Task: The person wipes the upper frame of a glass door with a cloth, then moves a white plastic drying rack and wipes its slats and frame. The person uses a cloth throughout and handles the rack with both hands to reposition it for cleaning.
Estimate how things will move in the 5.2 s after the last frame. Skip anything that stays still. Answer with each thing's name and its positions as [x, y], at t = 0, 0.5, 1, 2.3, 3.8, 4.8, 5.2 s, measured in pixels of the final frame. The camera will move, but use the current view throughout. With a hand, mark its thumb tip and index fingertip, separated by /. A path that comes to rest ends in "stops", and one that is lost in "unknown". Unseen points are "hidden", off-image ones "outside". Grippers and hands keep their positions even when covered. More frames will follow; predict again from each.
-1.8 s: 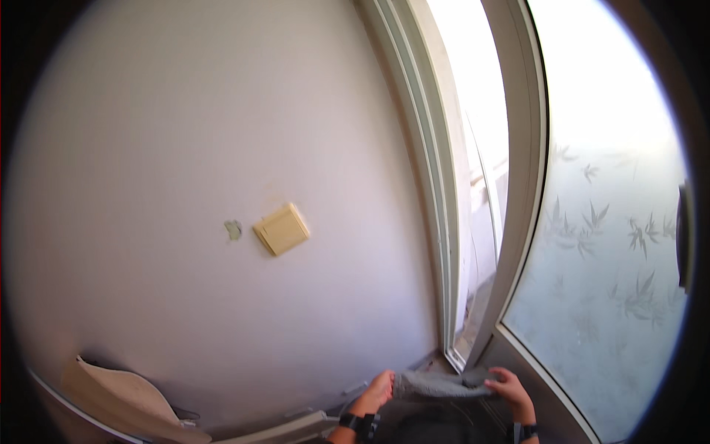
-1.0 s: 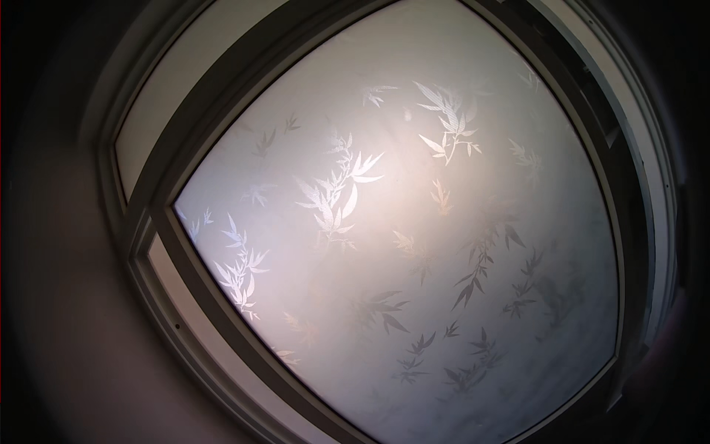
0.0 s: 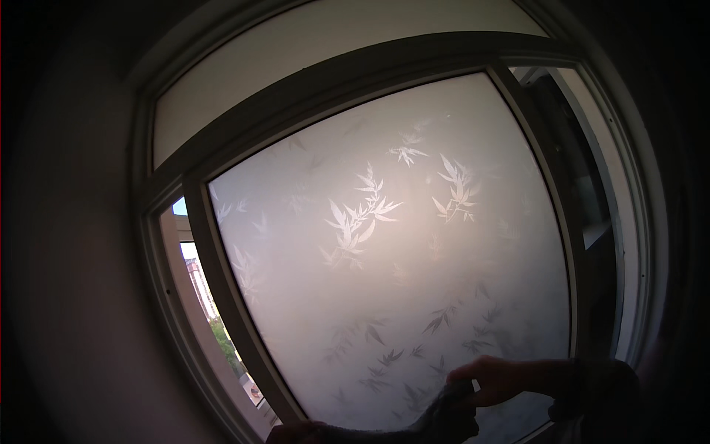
grey cloth: [435, 422] [399, 172] [454, 48] [195, 164] [137, 217] outside [231, 371]
left hand: [321, 433]/[325, 430] [332, 146]/[330, 132] [430, 63]/[435, 60] [171, 195]/[178, 193] [118, 247]/[119, 244] outside [220, 360]/[209, 336]
right hand: [459, 408]/[451, 395] [404, 142]/[406, 80] [424, 45]/[436, 17] [177, 149]/[184, 133] [126, 211]/[126, 204] outside [216, 317]/[219, 308]

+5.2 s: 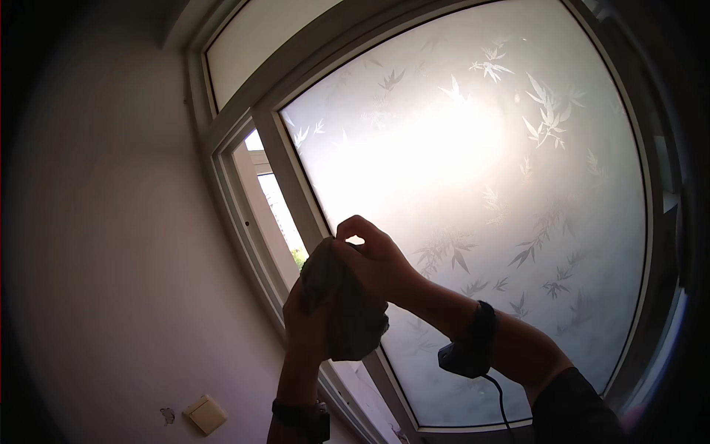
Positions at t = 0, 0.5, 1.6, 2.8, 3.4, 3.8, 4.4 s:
grey cloth: [342, 302] [343, 27] [230, 138] [216, 149] [317, 207] [572, 384] outside
frosted glass sliding door: [494, 250] [494, 250] [494, 250] [494, 250] [494, 250] [438, 281] [491, 344]
left hand: [331, 291]/[318, 267] [348, 30]/[349, 22] [218, 126]/[212, 128] [206, 141]/[204, 143] [301, 274]/[254, 253] [334, 318]/[297, 307] [325, 327]/[292, 321]
right hand: [331, 248]/[333, 239] [333, 31]/outside [214, 122]/[214, 113] [203, 140]/[204, 130] [318, 178]/[297, 157] [592, 355]/[599, 321] outside

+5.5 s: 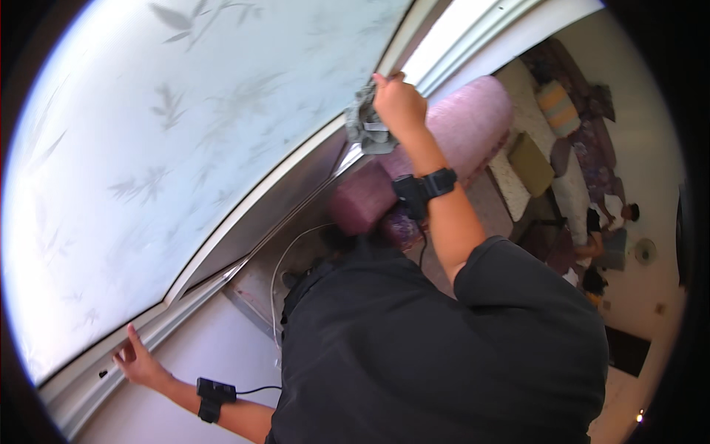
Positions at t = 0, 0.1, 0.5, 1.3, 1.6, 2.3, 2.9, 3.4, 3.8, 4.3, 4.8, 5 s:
grey cloth: [366, 122] [367, 119] [372, 116] [373, 111] [375, 112] [382, 107] [379, 108] [380, 105] [383, 100] [380, 90] [341, 165] [335, 191]
frosted glass sliding door: [177, 155] [188, 148] [182, 147] [194, 163] [217, 172] [213, 188] [237, 164] [240, 166] [205, 195] [203, 163] [208, 139] [195, 163]
left hand: [128, 327]/[122, 336] [127, 327]/[123, 335] [129, 325]/[127, 337] [125, 331]/[124, 336] [127, 327]/[127, 338] [132, 318]/[127, 333] [130, 316]/[123, 332] [130, 315]/[122, 330] [133, 317]/[125, 330] [136, 308]/[130, 327] [255, 323]/[241, 320] [298, 344]/[299, 340]
right hand: [376, 74]/[395, 83] [376, 74]/[395, 83] [380, 67]/[398, 80] [376, 73]/[392, 70] [380, 70]/[399, 70] [384, 63]/[401, 61] [386, 68]/[402, 58] [381, 64]/[400, 52] [385, 59]/[403, 53] [380, 52]/[397, 50] [329, 124]/[323, 134] [312, 158]/[309, 166]

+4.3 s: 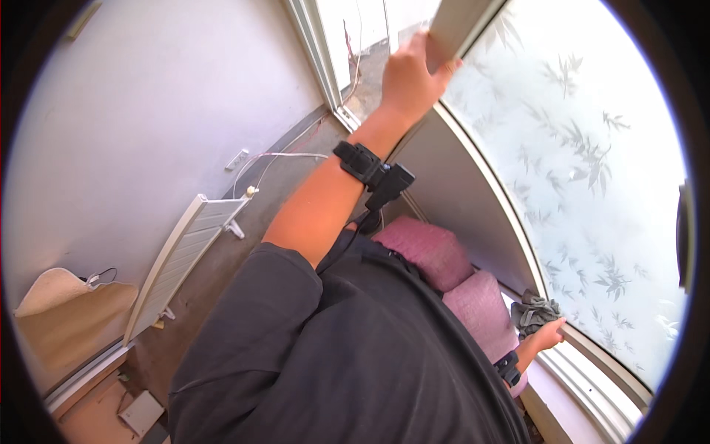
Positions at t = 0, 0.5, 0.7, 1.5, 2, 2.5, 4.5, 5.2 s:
grey cloth: [535, 313] [502, 286] [488, 282] [458, 99] [428, 117] [448, 137] [354, 181] [222, 288]
frosted glass sliding door: [544, 183] [550, 185] [543, 173] [564, 127] [546, 125] [567, 131] [491, 49] [491, 49]
left hand: [461, 66]/[434, 41] [364, 176]/[361, 156] [307, 210]/[307, 208] [288, 321]/[293, 321] [247, 261]/[248, 257] [259, 266]/[263, 265] [249, 320]/[255, 313] [230, 292]/[222, 281]
right hand: [564, 317]/[560, 328] [539, 285]/[529, 276] [523, 272]/[514, 265] [479, 62]/[477, 66] [441, 68]/[453, 92] [450, 72]/[464, 99] [323, 160]/[333, 159] [187, 279]/[195, 284]

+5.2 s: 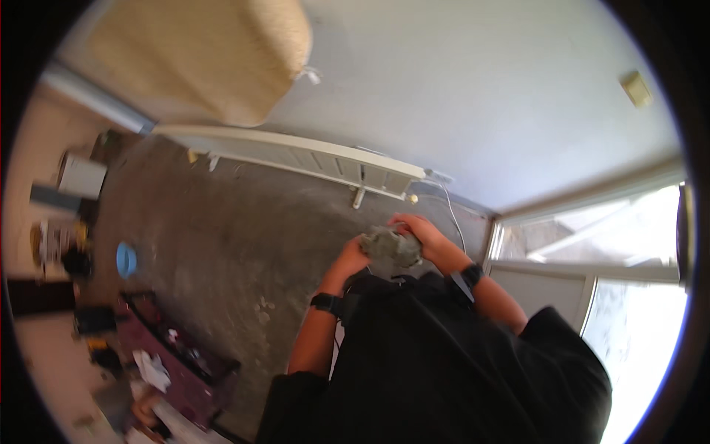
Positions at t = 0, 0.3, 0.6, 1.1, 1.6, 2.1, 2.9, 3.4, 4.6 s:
grey cloth: [390, 249] [348, 227] [316, 218] [303, 235] [353, 314] [334, 322] [286, 301] [306, 291] [328, 272]
white slatted rack: [300, 159] [300, 159] [300, 159] [300, 159] [300, 159] [300, 159] [334, 164] [328, 169] [314, 201]
left hand: [378, 254]/[376, 238] [330, 229]/[334, 223] [306, 218]/[310, 216] [274, 208]/[284, 209] [270, 182]/[276, 183] [289, 157]/[296, 155] [325, 161]/[328, 152] [319, 172]/[325, 162] [307, 216]/[312, 205]
right hand: [396, 214]/[390, 223] [361, 205]/[360, 210] [320, 218]/[329, 212] [309, 237]/[319, 236] [357, 317]/[359, 318] [350, 329]/[345, 332] [291, 314]/[286, 316] [309, 302]/[306, 306] [334, 280]/[331, 285]

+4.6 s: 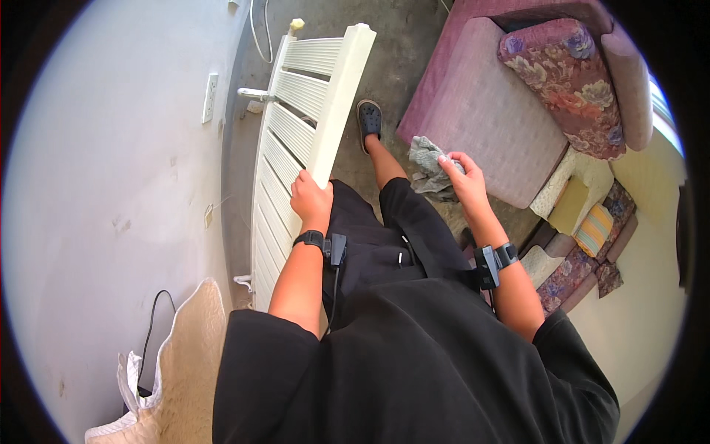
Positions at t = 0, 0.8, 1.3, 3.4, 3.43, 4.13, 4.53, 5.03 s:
grey cloth: [430, 169] [370, 147] hidden [330, 106] [330, 106] [329, 105] [329, 100] [345, 110]
white slatted rack: [294, 166] [291, 160] [294, 187] [231, 171] [221, 170] [179, 174] [202, 167] [234, 189]
left hand: [325, 183]/[309, 177] [321, 179]/[301, 173] [337, 190]/[312, 166] [265, 282]/[240, 269] [264, 283]/[239, 271] [241, 297]/[221, 286] [249, 286]/[226, 276] [244, 264]/[225, 248]
right hand: [441, 159]/[443, 161] [362, 135]/[367, 118] [341, 108]/[353, 107] [353, 132]/[354, 129] [349, 130]/[349, 127] [324, 130]/[330, 108] [330, 141]/[334, 114] [352, 152]/[362, 128]

